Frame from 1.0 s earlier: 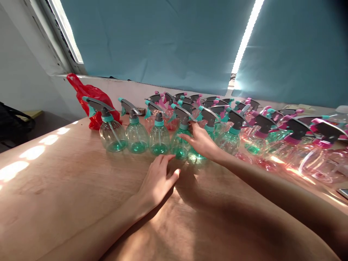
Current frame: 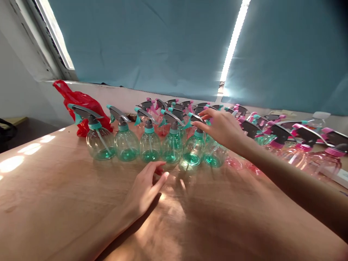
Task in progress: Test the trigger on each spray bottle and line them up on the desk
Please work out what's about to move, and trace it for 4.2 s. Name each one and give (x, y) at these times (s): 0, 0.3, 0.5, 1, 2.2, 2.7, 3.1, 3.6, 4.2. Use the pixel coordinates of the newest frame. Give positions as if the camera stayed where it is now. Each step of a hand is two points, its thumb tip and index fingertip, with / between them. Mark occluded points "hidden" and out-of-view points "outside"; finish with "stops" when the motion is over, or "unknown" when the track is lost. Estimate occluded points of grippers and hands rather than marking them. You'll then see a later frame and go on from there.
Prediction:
green spray bottle with grey and teal trigger: (195, 144) (195, 145) (196, 147) (211, 175) (266, 184) (271, 177) (268, 180) (273, 176) (271, 177)
left hand: (167, 172)/(166, 165) (163, 168)/(163, 163) (164, 167)/(164, 165) (215, 198)/(201, 159) (289, 219)/(269, 170) (241, 197)/(242, 177) stops
right hand: (195, 123)/(200, 116) (193, 125)/(197, 125) (192, 127)/(200, 129) (210, 150)/(228, 154) (279, 165)/(282, 162) (277, 159)/(272, 157) (273, 161)/(282, 161) (275, 156)/(254, 143) (266, 159)/(254, 148)

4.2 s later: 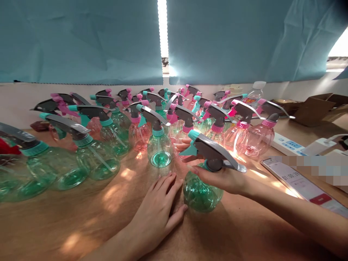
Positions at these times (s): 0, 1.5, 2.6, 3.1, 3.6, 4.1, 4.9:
right hand: (189, 167)/(174, 156) (196, 166)/(176, 149) (197, 168)/(179, 154) (198, 170)/(179, 153) (200, 168)/(177, 149) (200, 168)/(177, 151) (200, 169)/(189, 161)

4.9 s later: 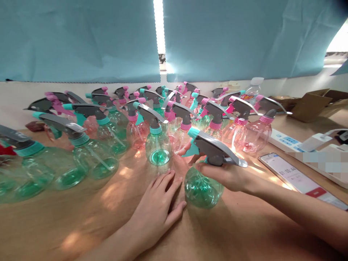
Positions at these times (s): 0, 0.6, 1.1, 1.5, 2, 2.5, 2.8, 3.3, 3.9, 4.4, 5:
right hand: (198, 166)/(187, 158) (202, 170)/(187, 158) (200, 167)/(181, 155) (198, 167)/(177, 151) (199, 165)/(176, 142) (198, 167)/(177, 151) (200, 167)/(194, 165) (200, 169)/(185, 159) (198, 168)/(177, 151) (200, 168)/(177, 148) (197, 167)/(183, 156)

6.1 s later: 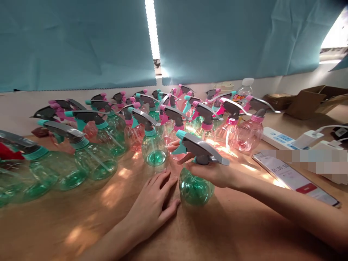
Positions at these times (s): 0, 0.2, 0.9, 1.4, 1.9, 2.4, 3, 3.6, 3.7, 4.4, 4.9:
green spray bottle with grey and teal trigger: (197, 178) (197, 177) (148, 191) (125, 173) (124, 157) (125, 152) stops
green spray bottle with grey and teal trigger: (153, 145) (153, 145) (153, 145) (153, 145) (153, 145) (153, 145) (150, 147) (152, 162) (158, 190) (206, 214) (203, 192)
left hand: (175, 198)/(180, 180) (179, 203)/(181, 177) (155, 207)/(138, 174) (121, 202)/(112, 178) (117, 211)/(119, 188) (118, 209)/(121, 188) (119, 206)/(122, 188) (142, 211)/(140, 188) (159, 214)/(142, 179) (213, 243)/(199, 182) (189, 223)/(185, 177)
right hand: (188, 166)/(172, 154) (188, 166)/(172, 154) (110, 186)/(120, 162) (104, 171)/(112, 154) (109, 151)/(118, 139) (123, 153)/(130, 135) (148, 149)/(160, 131) (145, 165)/(156, 145) (149, 201)/(158, 176) (184, 212)/(178, 180) (185, 169)/(194, 166)

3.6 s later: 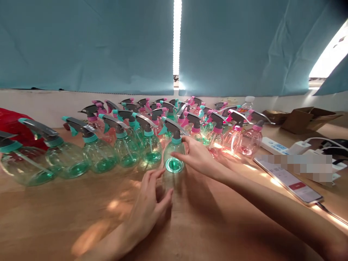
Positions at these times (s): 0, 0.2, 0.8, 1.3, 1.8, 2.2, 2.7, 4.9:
green spray bottle with grey and teal trigger: (175, 152) (182, 171) (222, 185) (220, 169) (220, 164) (218, 162) (218, 161) hidden
left hand: (168, 187)/(167, 170) (182, 190)/(169, 163) (225, 210)/(214, 167) (204, 201)/(200, 166) (194, 197)/(195, 171) (195, 197)/(194, 174) unknown
right hand: (172, 153)/(178, 140) (180, 174)/(184, 160) (212, 172)/(205, 157) (208, 152)/(213, 152) (210, 150)/(212, 152) (208, 151)/(201, 144) (209, 151)/(204, 143) unknown

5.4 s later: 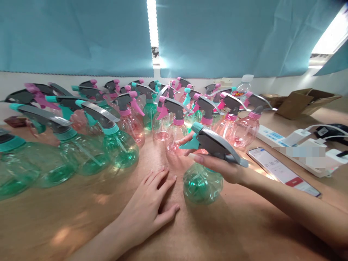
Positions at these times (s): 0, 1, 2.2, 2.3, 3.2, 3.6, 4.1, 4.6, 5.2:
right hand: (191, 158)/(183, 145) (185, 163)/(174, 138) (197, 160)/(192, 155) (198, 161)/(188, 152) (193, 161)/(175, 142) (193, 161)/(175, 143) (193, 161)/(176, 142) (194, 162)/(178, 143) (197, 162)/(187, 154)

